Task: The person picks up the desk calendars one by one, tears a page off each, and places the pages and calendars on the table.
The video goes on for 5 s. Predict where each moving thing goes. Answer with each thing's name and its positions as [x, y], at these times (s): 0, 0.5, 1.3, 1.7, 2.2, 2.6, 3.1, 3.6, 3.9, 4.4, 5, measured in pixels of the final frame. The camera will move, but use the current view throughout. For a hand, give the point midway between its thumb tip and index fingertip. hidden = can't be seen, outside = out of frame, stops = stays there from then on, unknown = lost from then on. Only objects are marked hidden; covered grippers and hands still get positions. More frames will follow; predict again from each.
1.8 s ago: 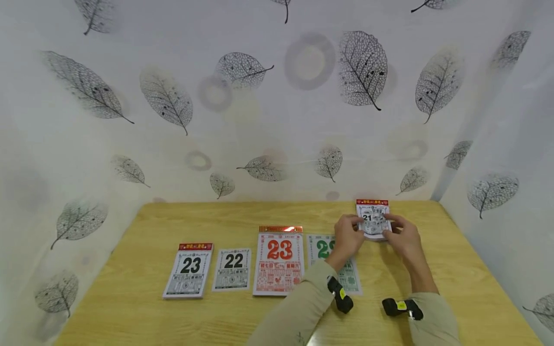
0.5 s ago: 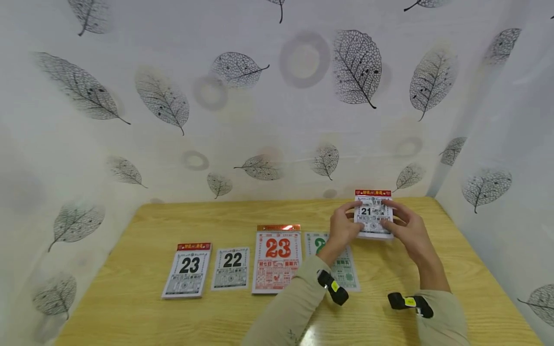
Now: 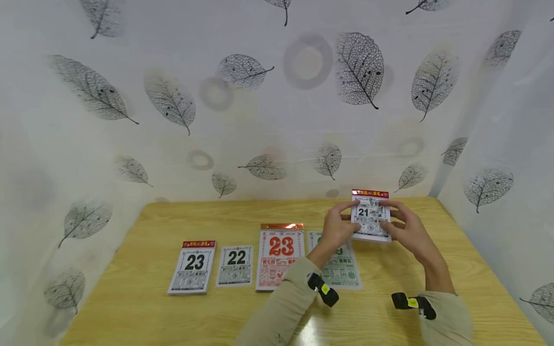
small tear-off calendar with red header: [371, 215] [363, 217] [349, 223] [343, 222] [328, 221] [317, 222] [303, 222] [298, 224] [296, 223] [292, 221] [291, 220]
thin calendar page numbered 21: [371, 218] [363, 220] [350, 225] [343, 225] [328, 224] [317, 225] [303, 226] [298, 227] [296, 226] [292, 224] [291, 222]
left hand: [360, 215] [351, 215] [336, 220] [328, 219] [313, 217] [302, 216] [288, 210] [281, 209] [280, 208] [275, 206] [274, 205]
right hand: [382, 212] [373, 212] [360, 218] [355, 217] [341, 216] [331, 217] [319, 219] [311, 222] [309, 225] [306, 231] [295, 245]

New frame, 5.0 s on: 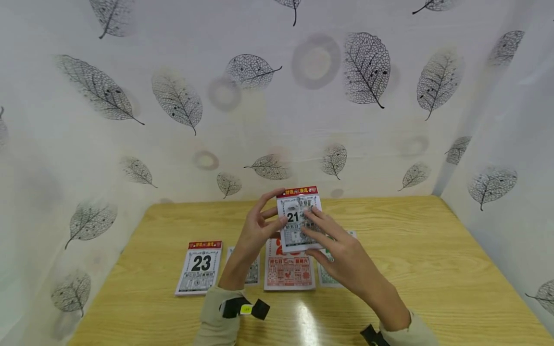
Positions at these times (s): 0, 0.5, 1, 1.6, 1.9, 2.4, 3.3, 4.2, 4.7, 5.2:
small tear-off calendar with red header: [300, 219] [301, 220] [304, 221] [305, 223] [306, 225] [306, 228] [312, 235] [318, 238] [319, 239] [323, 240]
thin calendar page numbered 21: [300, 221] [301, 220] [303, 223] [304, 221] [305, 223] [306, 221] [311, 224] [316, 222] [326, 219] [333, 221]
left hand: [283, 204] [284, 205] [285, 204] [285, 203] [287, 205] [288, 205] [297, 212] [305, 218] stops
right hand: [305, 244] [309, 246] [308, 247] [313, 241] [314, 243] [318, 241] [319, 245] [323, 237] [326, 229] [338, 220]

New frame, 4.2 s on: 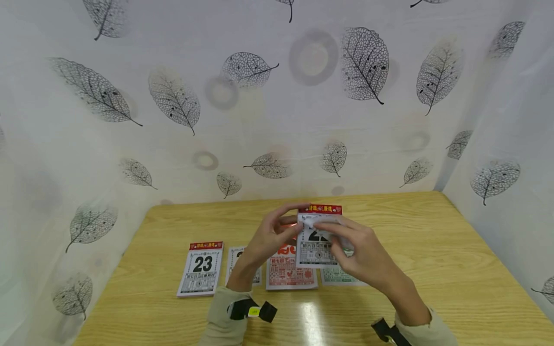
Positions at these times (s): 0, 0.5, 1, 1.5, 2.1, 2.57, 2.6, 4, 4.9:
thin calendar page numbered 21: [316, 220] [326, 218] [333, 219] [337, 217] [339, 216] [344, 215] [344, 215] [352, 213] [365, 205]
right hand: [324, 235] [327, 228] [338, 218] [344, 213] [347, 211] [351, 209] [351, 208] [364, 203] [383, 198]

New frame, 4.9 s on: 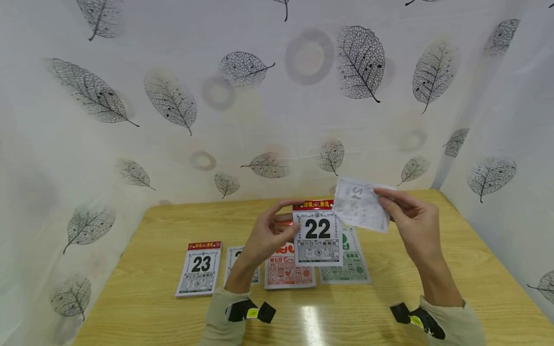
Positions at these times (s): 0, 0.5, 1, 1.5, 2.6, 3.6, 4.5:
small tear-off calendar with red header: [318, 234] [319, 234] [315, 231] [320, 235] [357, 238] [383, 253] [383, 253]
thin calendar page numbered 21: [362, 204] [371, 202] [383, 196] [380, 206] [405, 235] [418, 239] [418, 248]
left hand: [300, 216] [301, 217] [297, 212] [303, 216] [340, 223] [366, 240] [371, 245]
right hand: [380, 197] [388, 195] [404, 190] [401, 201] [421, 214] [425, 256] [419, 269]

